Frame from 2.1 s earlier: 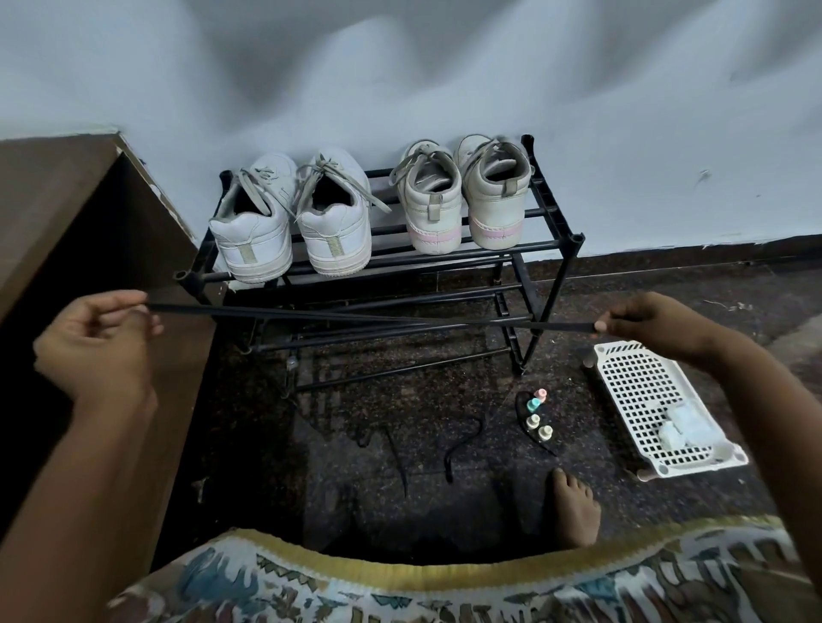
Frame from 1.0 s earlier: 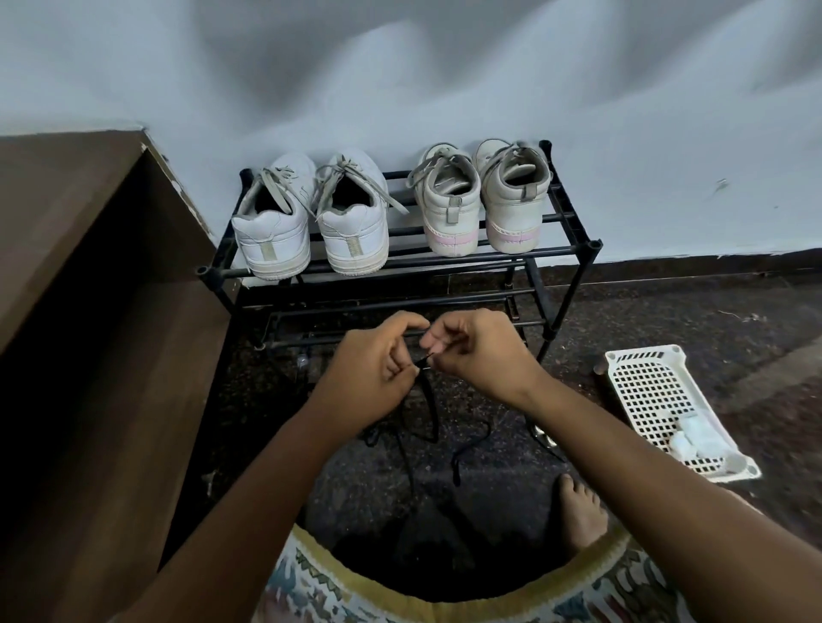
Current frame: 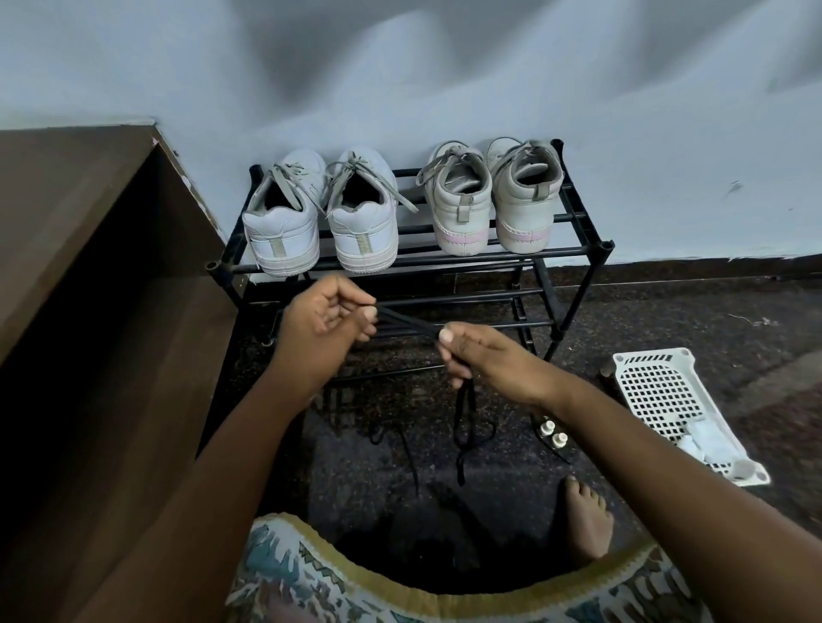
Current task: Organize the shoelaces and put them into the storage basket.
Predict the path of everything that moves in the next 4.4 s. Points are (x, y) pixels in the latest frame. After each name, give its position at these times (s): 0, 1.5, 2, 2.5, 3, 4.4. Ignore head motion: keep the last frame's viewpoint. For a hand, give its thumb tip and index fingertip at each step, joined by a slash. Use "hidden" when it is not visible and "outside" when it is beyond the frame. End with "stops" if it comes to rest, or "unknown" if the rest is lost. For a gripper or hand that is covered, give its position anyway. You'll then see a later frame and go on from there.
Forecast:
black shoelace: (456, 366) (494, 280) (495, 282) (469, 309) (478, 317) (661, 368)
left hand: (371, 312)/(373, 306) (458, 317)/(465, 309) (457, 323)/(459, 317) (425, 328)/(424, 325) (431, 335)/(426, 330) (632, 370)/(636, 367)
right hand: (441, 334)/(444, 363) (523, 244)/(519, 261) (525, 244)/(523, 264) (513, 273)/(518, 282) (524, 307)/(529, 301) (688, 373)/(694, 369)

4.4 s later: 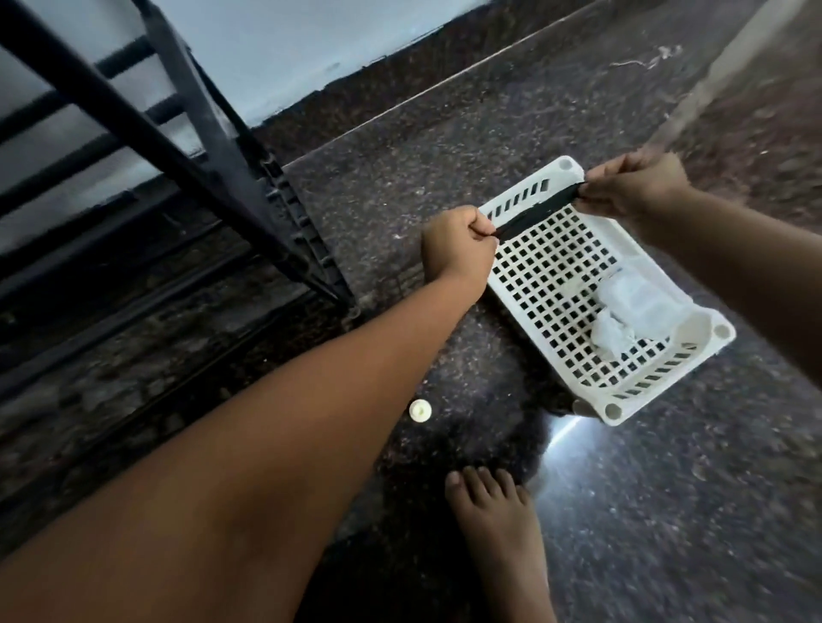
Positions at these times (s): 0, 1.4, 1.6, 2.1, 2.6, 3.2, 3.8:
black shoelace: (537, 213) (439, 257) (436, 253) (424, 250) (421, 256) stops
long black shoelace: (372, 430) (372, 430) (372, 430) (372, 430) (372, 430) (292, 425) outside
white plastic storage basket: (595, 293) (499, 331) stops
left hand: (491, 241)/(495, 235) (384, 284)/(393, 281) (380, 286)/(392, 281) (384, 285)/(388, 292) (269, 538)/(236, 546) (296, 581)/(291, 589) unknown
right hand: (581, 202)/(589, 192) (472, 245)/(460, 242) (471, 249)/(452, 244) (481, 244)/(440, 223) (285, 426)/(273, 431) (305, 512)/(315, 493) unknown

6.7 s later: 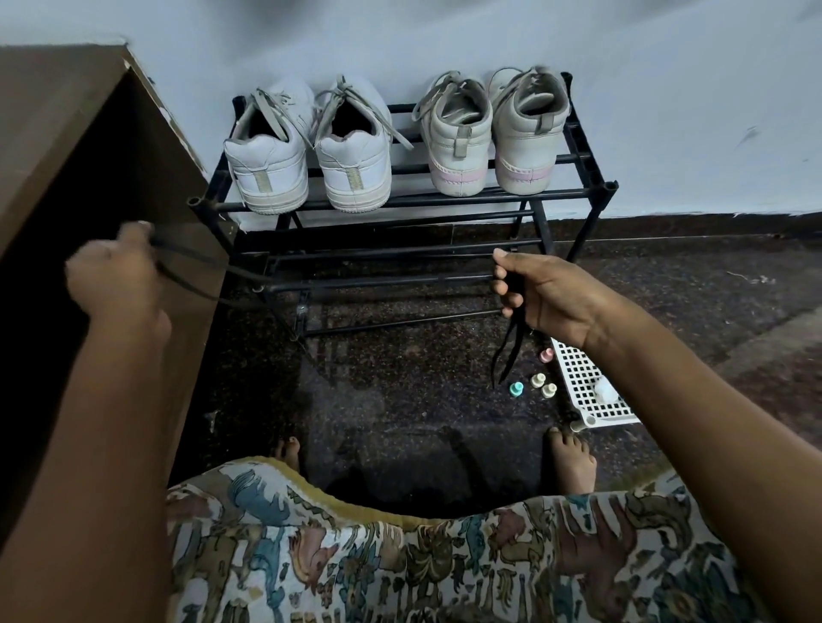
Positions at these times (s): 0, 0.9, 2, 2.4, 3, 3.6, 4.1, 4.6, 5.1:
long black shoelace: hidden (429, 280) (404, 257) (398, 255) (387, 256) (386, 257) (383, 255) (380, 244) (378, 246)

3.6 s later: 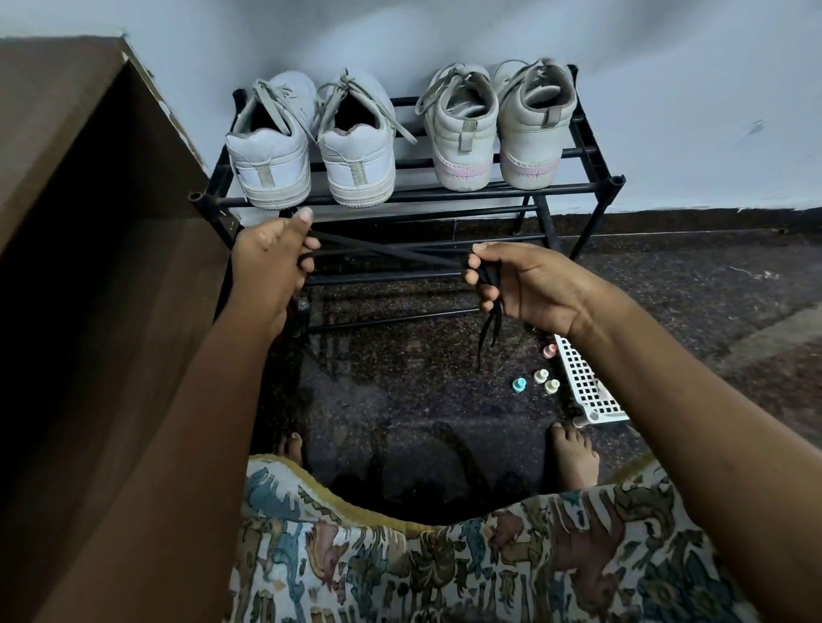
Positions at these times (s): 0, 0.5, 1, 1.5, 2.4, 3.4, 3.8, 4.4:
long black shoelace: (392, 253) (388, 251) (386, 240) (384, 242) (411, 249) (407, 247) (422, 253) (407, 315)
left hand: (305, 205)/(314, 241) (297, 208)/(296, 238) (271, 204)/(267, 233) (258, 199)/(259, 227) (306, 230)/(296, 270) (262, 251)/(260, 283) (344, 239)/(337, 272) (410, 302)/(439, 299)
right hand: (467, 250)/(469, 262) (466, 248)/(473, 265) (489, 243)/(508, 255) (487, 239)/(498, 249) (509, 213)/(508, 232) (534, 212)/(543, 231) (504, 222)/(477, 250) (431, 289)/(429, 305)

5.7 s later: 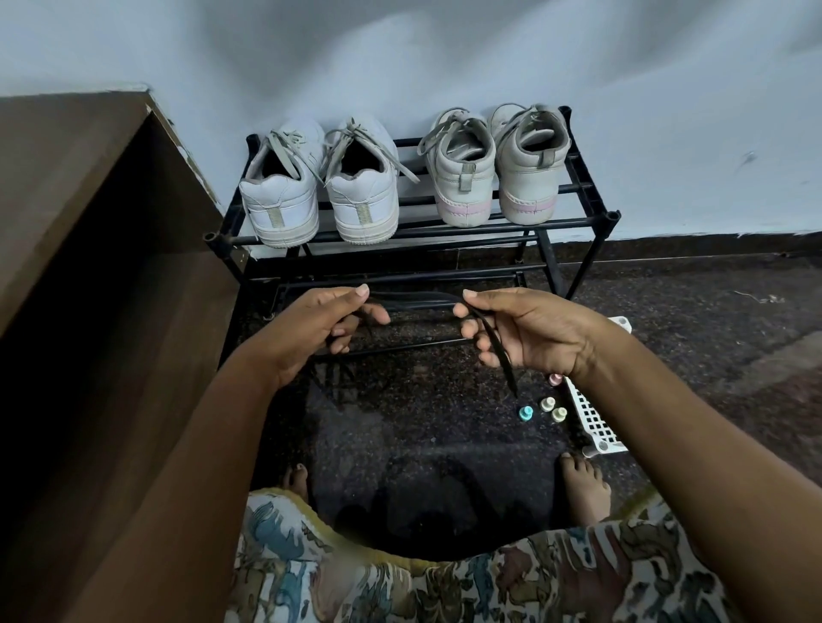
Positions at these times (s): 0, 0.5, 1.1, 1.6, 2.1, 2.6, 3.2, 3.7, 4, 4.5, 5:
long black shoelace: (421, 301) (398, 302) (420, 356) (404, 343) (398, 356) (430, 302) (438, 293) (472, 311) (469, 358) (454, 373) (420, 347)
left hand: (373, 281)/(391, 319) (308, 281)/(325, 307) (443, 314)/(436, 332) (405, 297)/(415, 305) (420, 302)/(435, 311) (401, 302)/(412, 319) (365, 310)/(353, 340) (256, 360)/(240, 389) (277, 368)/(250, 384) (431, 357)/(431, 347) (420, 321)/(443, 326)
right hand: (460, 297)/(453, 315) (461, 296)/(460, 311) (439, 315)/(435, 312) (458, 302)/(453, 292) (455, 297)/(458, 290) (498, 283)/(505, 280) (588, 263)/(593, 247) (689, 266)/(693, 251) (650, 276)/(638, 260) (477, 323)/(467, 316) (434, 341)/(417, 337)

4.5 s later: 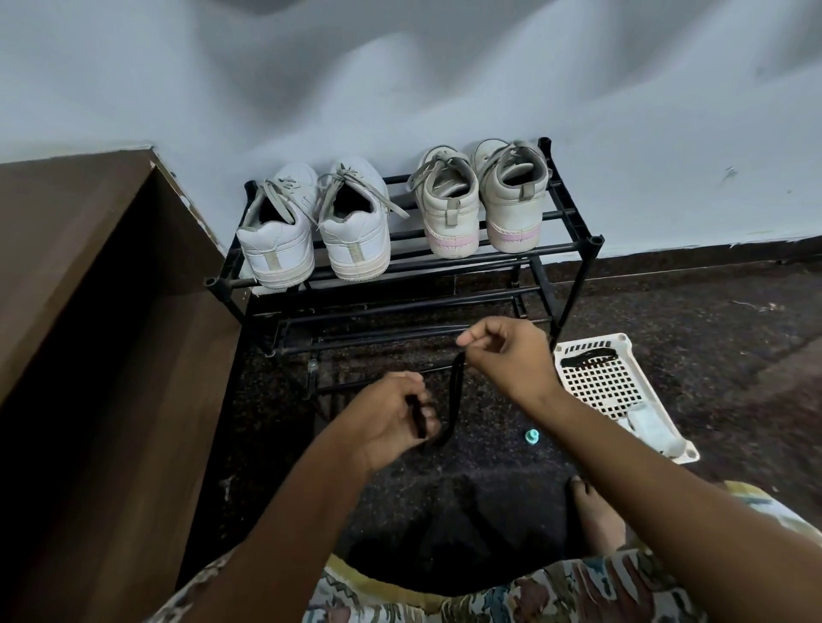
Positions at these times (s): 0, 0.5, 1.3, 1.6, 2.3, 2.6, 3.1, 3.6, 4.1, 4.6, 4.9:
long black shoelace: (450, 405) (415, 381) (406, 377) (409, 372) (450, 411) (436, 362) (382, 337) (365, 348) (396, 379) (431, 407) (434, 408)
left hand: (426, 390)/(425, 381) (414, 354)/(436, 358) (412, 358)/(414, 354) (417, 361)/(418, 356) (475, 399)/(481, 363) (444, 331)/(456, 367) (336, 287)/(361, 269) (280, 297)/(307, 337) (373, 298)/(395, 338) (447, 342)/(475, 377) (462, 351)/(470, 373)
right hand: (470, 354)/(459, 348) (427, 374)/(410, 371) (419, 389)/(416, 386) (420, 382)/(418, 377) (451, 366)/(455, 351) (491, 329)/(503, 310) (500, 328)/(504, 307) (423, 370)/(422, 357) (419, 344)/(419, 320) (447, 367)/(445, 366) (458, 367)/(453, 365)

